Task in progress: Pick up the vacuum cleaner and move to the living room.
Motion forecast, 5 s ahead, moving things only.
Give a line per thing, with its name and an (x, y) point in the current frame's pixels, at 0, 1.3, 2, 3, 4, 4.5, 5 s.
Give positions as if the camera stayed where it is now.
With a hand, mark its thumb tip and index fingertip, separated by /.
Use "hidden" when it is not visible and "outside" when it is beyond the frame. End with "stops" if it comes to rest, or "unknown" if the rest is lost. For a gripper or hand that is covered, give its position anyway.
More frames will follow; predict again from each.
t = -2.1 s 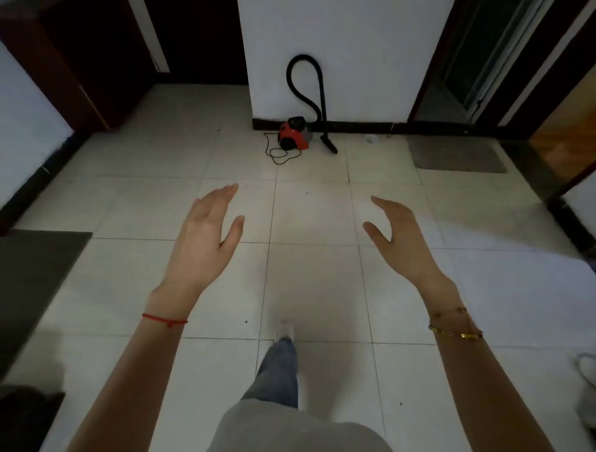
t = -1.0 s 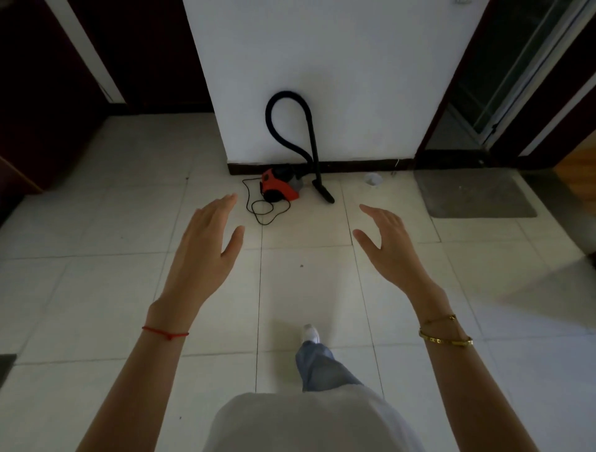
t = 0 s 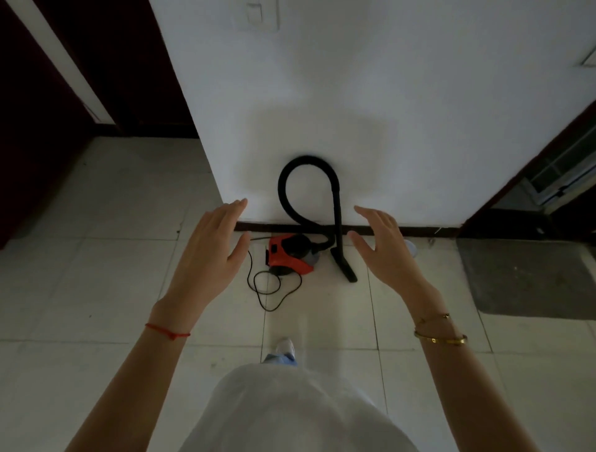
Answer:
black power cord with plug: (264, 283) (264, 283) (264, 283) (264, 283) (255, 232) (281, 224) (266, 248)
left hand: (247, 233)/(243, 201) (273, 197)/(271, 185) (279, 235)/(280, 225) (259, 242)/(258, 235) (255, 245)/(258, 232) (277, 231)/(283, 224) (300, 240)/(298, 233)
right hand: (351, 231)/(357, 206) (322, 206)/(335, 185) (313, 233)/(326, 216) (320, 215)/(334, 208) stops

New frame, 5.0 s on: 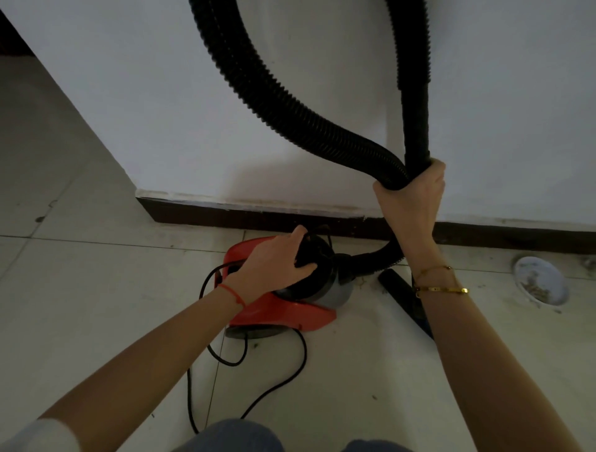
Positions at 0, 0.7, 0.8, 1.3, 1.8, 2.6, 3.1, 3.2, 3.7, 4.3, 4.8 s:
black vacuum hose with wand and nozzle: (416, 144) outside outside hidden hidden hidden hidden hidden hidden hidden hidden
black power cord with plug: (210, 278) (143, 173) hidden hidden hidden hidden hidden hidden hidden hidden hidden
left hand: (315, 258)/(308, 236) (326, 229)/(320, 198) (343, 204)/(333, 170) unknown
right hand: (378, 182)/(418, 164) (485, 74)/(551, 39) outside unknown

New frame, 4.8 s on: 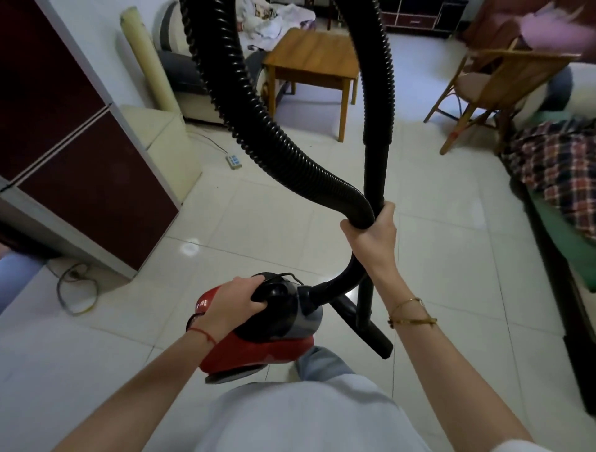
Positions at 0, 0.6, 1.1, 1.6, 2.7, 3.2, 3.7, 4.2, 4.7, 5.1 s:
red canister vacuum cleaner: (258, 324) (256, 196) (242, 131) (248, 101) (253, 111) (259, 148) (258, 154) (257, 152) stops
black vacuum hose with wand and nozzle: (374, 185) (330, 81) (304, 44) (294, 24) (281, 57) (277, 97) (275, 102) (272, 99) (268, 97) (267, 95)
black power cord with plug: (289, 275) (273, 141) (257, 80) (260, 54) hidden hidden (262, 128) (261, 127) stops
left hand: (263, 301)/(261, 292) (259, 155)/(261, 149) (245, 88)/(243, 90) (250, 62)/(250, 60) (254, 83)/(252, 82) (258, 125)/(256, 124) (259, 133)/(256, 132) (259, 132)/(256, 130) (261, 128)/(256, 129) (255, 126)/(254, 129)
right hand: (347, 221)/(368, 206) (308, 83)/(320, 73) (280, 34)/(291, 23) (278, 8)/(286, 2) (267, 42)/(274, 38) (267, 91)/(273, 89) (266, 102)/(273, 99) (265, 106)/(271, 96) (263, 104)/(268, 95) (260, 104)/(269, 90)

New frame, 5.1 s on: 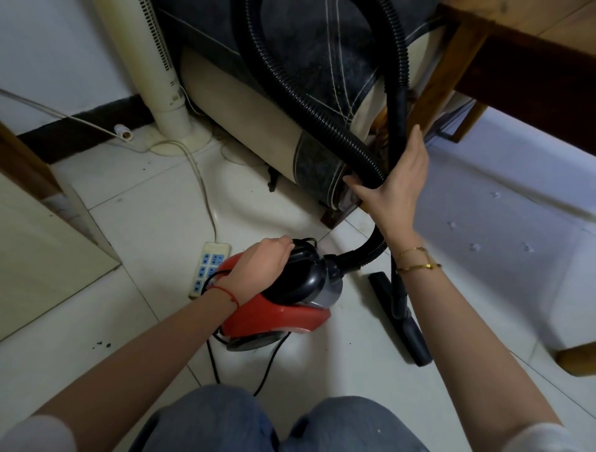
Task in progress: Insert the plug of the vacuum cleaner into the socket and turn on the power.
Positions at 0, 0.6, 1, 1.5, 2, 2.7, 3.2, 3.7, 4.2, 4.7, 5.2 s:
black vacuum hose with wand and nozzle: (398, 140) (378, 253) stops
black power cord with plug: (308, 240) (239, 231) (197, 244) (161, 266) (171, 271) (174, 261) (171, 272) (170, 277) (168, 278) (190, 279) (190, 279)
left hand: (292, 242)/(286, 249) (225, 236)/(224, 247) (182, 263)/(183, 269) (173, 289)/(171, 300) (177, 294)/(180, 286) (177, 296)/(172, 273) (181, 297)/(173, 277) (185, 297)/(178, 276) (177, 301)/(176, 286) (174, 295)/(173, 282) (182, 258)/(185, 243)
right hand: (348, 174)/(418, 131) (250, 197)/(260, 202) (217, 225)/(230, 246) (197, 249)/(193, 255) (200, 257)/(201, 258) (193, 258)/(195, 252) (197, 257)/(193, 256) (189, 260)/(188, 257) (187, 264)/(184, 264) (163, 270)/(179, 270) (190, 230)/(199, 220)

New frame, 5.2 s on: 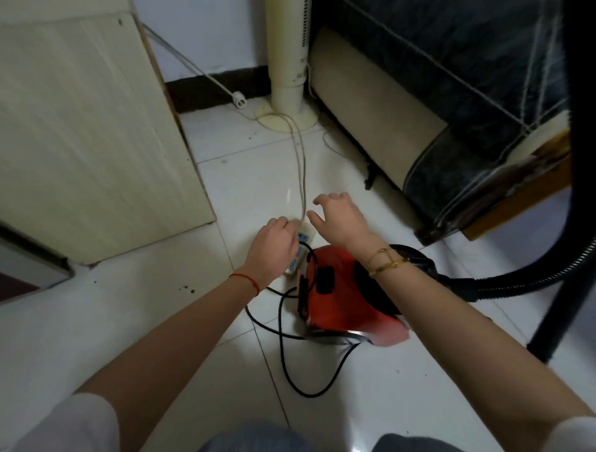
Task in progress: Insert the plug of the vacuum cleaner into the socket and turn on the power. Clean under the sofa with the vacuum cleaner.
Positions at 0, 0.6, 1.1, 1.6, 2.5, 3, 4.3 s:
black vacuum hose with wand and nozzle: (577, 242) (577, 242) (577, 242) (577, 242) (577, 242) outside outside
left hand: (293, 235)/(297, 221) (340, 279)/(335, 280) (319, 286)/(332, 277) (319, 284)/(329, 279) outside outside unknown
right hand: (311, 209)/(318, 201) (403, 236)/(404, 221) (394, 246)/(392, 235) (395, 241)/(392, 228) outside outside unknown

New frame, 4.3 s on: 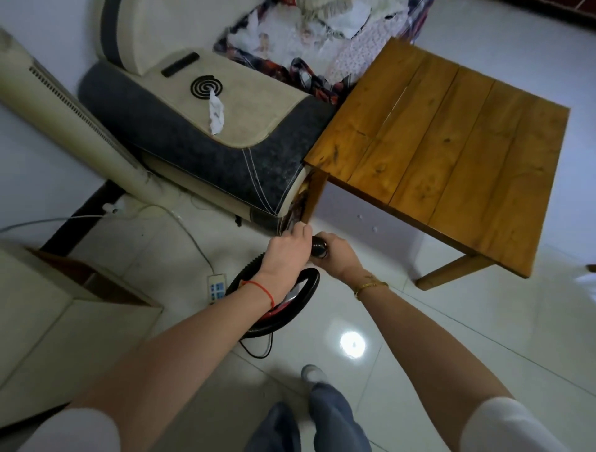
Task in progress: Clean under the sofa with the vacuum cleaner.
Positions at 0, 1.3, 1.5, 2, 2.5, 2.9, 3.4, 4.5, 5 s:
black vacuum hose with wand and nozzle: (315, 247) (338, 286) (332, 295) (324, 287) (324, 272) (326, 266) (332, 251) (324, 267) (328, 235)
left hand: (296, 245)/(302, 229) (349, 293)/(331, 288) (344, 304)/(325, 298) (325, 298)/(316, 292) (327, 284)/(322, 282) (327, 279)/(322, 273) (329, 260)/(326, 255) (326, 278)/(320, 273) (327, 244)/(323, 239)
right hand: (309, 259)/(312, 246) (341, 294)/(342, 280) (340, 299)/(338, 285) (329, 289)/(326, 282) (326, 271)/(329, 268) (329, 263)/(332, 261) (329, 253)/(332, 250) (322, 268)/(325, 266) (326, 236)/(330, 234)

